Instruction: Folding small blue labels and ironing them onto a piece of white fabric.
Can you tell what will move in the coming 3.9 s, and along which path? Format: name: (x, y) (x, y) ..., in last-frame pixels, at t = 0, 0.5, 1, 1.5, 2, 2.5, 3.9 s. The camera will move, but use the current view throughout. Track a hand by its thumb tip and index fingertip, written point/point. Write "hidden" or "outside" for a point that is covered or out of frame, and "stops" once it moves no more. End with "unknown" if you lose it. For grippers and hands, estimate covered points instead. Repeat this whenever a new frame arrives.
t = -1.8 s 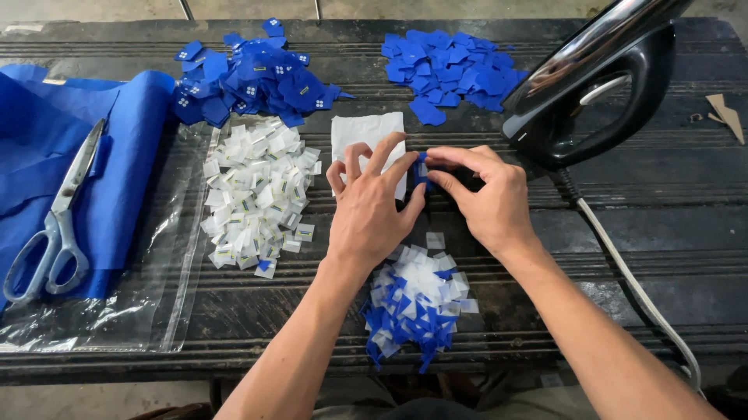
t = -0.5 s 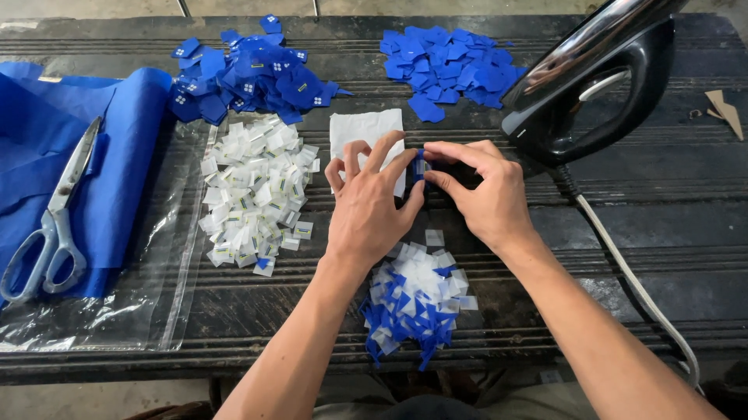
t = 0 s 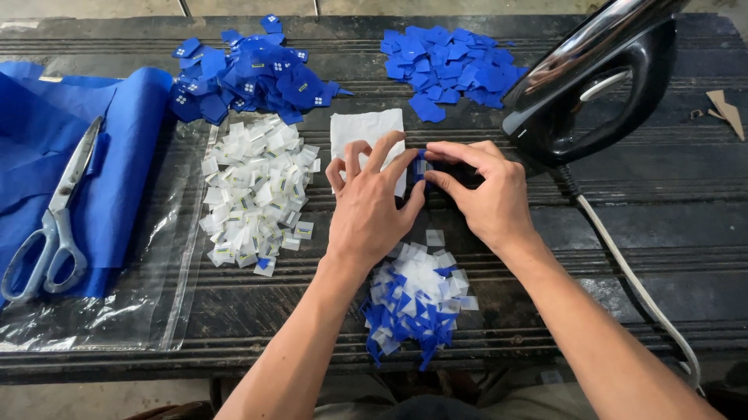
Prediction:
white pressing cloth: (367, 148) (367, 148) (367, 148) (367, 148) (365, 145) (434, 155) (427, 185)
left hand: (418, 186)/(414, 157) (417, 186)/(415, 156) (419, 186)/(416, 157) (399, 191)/(404, 142) (371, 174)/(382, 150) (404, 204)/(438, 134) (393, 173)/(390, 137)
right hand: (424, 171)/(428, 146) (423, 171)/(425, 146) (424, 168)/(427, 142) (423, 176)/(428, 144) (450, 144)/(447, 135) (472, 137)/(462, 155) (457, 162)/(466, 174)

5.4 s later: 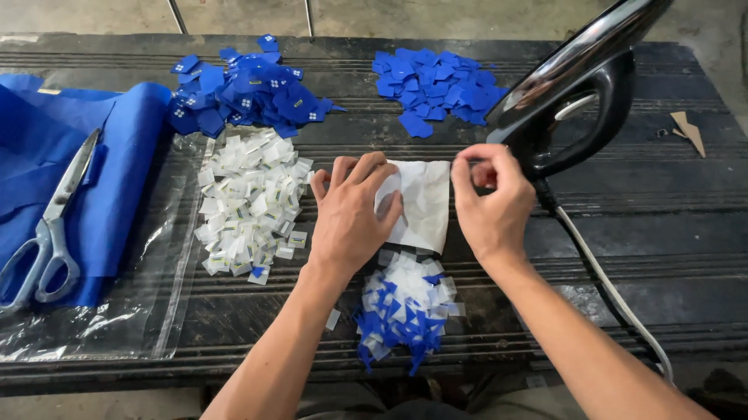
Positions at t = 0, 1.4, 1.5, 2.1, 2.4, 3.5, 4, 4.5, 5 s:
black and chrome clothes iron: (566, 99) (569, 92) (566, 88) (506, 98) (490, 114) (524, 191) stops
right hand: (459, 162)/(461, 160) (594, 133)/(597, 130) (592, 124)/(597, 129) (549, 102)/(553, 98) (522, 105)/(528, 101) (478, 148)/(529, 165) (489, 153)/(520, 165) (479, 147)/(529, 163) (481, 146)/(529, 163)

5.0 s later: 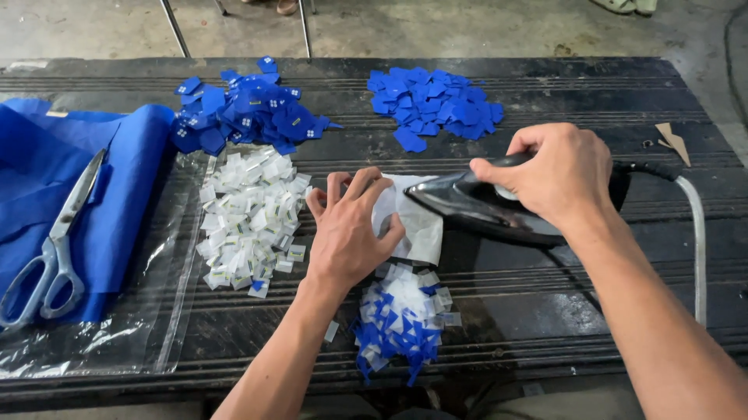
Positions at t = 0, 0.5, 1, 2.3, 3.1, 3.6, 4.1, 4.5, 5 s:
black and chrome clothes iron: (512, 198) (519, 164) (547, 101) (556, 106) stops
white pressing cloth: (407, 218) (407, 219) (406, 210) (406, 203) (406, 178) (405, 176) (403, 171) (362, 167) (346, 169)
left hand: (396, 219)/(390, 186) (395, 220)/(391, 188) (399, 217)/(389, 184) (430, 253)/(410, 193) (397, 207)/(412, 190) (401, 193)/(409, 190) (390, 190)/(404, 176) (355, 197)/(381, 171) (373, 197)/(364, 189)
right hand: (471, 159)/(518, 174) (514, 111)/(536, 131) (619, 79)/(594, 110) (446, 187)/(459, 200) (461, 178)/(451, 198) (432, 192)/(432, 197) (416, 204)/(416, 194) (414, 205)/(415, 196) (419, 201)/(417, 191)

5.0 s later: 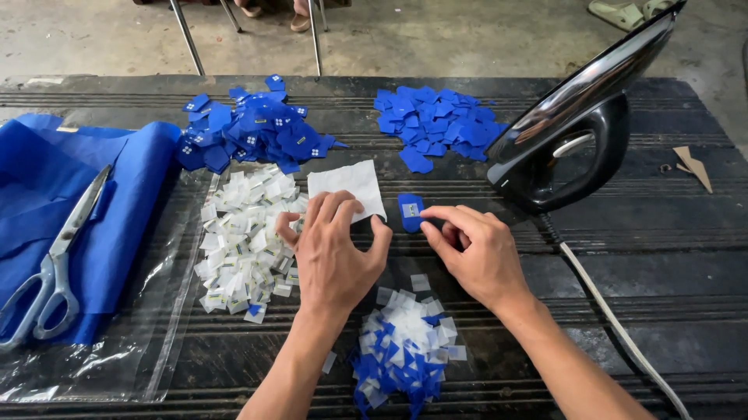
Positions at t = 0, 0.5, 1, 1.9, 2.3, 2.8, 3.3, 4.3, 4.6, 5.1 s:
small blue fabric piece: (410, 212) (411, 211) (417, 202) (415, 209) (411, 203) (398, 193) (405, 198) (399, 210) (373, 189) hidden
small translucent transfer label: (410, 210) (409, 209) (417, 199) (414, 209) (419, 206) (406, 266) hidden hidden hidden hidden
left hand: (375, 222)/(366, 214) (374, 208)/(363, 222) (413, 220)/(396, 175) (403, 218)/(411, 195) (403, 215)/(409, 193) (388, 204)/(382, 174) (393, 205)/(388, 180) (395, 207)/(383, 180) (366, 189)/(346, 162) (287, 131)/(254, 114)
right hand: (423, 226)/(422, 216) (412, 221)/(420, 202) (416, 212)/(424, 202) (413, 222)/(414, 196) (417, 217)/(421, 195) (413, 282)/(409, 257) (414, 230)/(411, 226) (408, 210)/(417, 206) (415, 205)/(419, 203) (419, 205)/(421, 200)

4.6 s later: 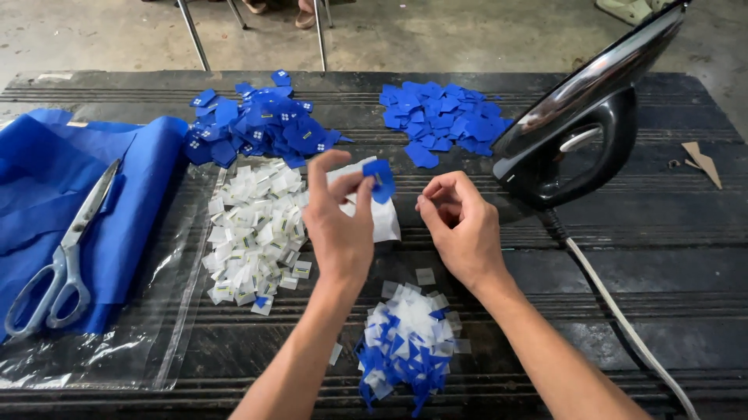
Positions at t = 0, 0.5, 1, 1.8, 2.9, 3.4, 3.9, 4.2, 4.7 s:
white pressing cloth: (355, 204) (355, 204) (355, 204) (368, 195) stops
small blue fabric piece: (421, 155) (421, 155) (420, 155) (423, 204) stops
small translucent transfer label: hidden hidden hidden hidden hidden hidden (361, 170) (407, 186) (419, 195)
left hand: (372, 182)/(351, 155) (292, 125)/(261, 107) (392, 199)/(402, 186) (385, 205)/(397, 177) (324, 217)/(311, 191) (300, 208)/(297, 187) (363, 175)/(360, 163) (399, 193)/(401, 179) (410, 200)/(417, 191)
right hand: (420, 198)/(425, 196) (424, 198)/(426, 194) (409, 204)/(418, 170) (419, 211)/(423, 205) (433, 207)/(430, 193) (433, 208)/(431, 192) (423, 208)/(423, 203) (411, 211)/(418, 191) (409, 215)/(419, 195)

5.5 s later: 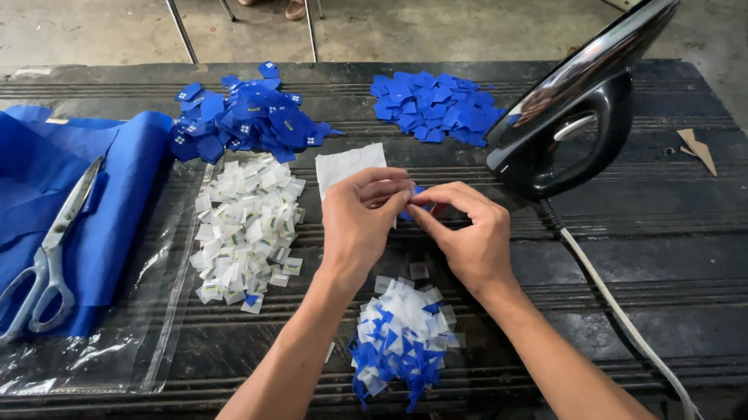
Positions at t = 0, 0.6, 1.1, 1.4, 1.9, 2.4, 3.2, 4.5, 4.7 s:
left hand: (407, 195)/(403, 172) (400, 189)/(388, 160) (404, 217)/(401, 188) (402, 221)/(404, 192) (400, 217)/(398, 189) stops

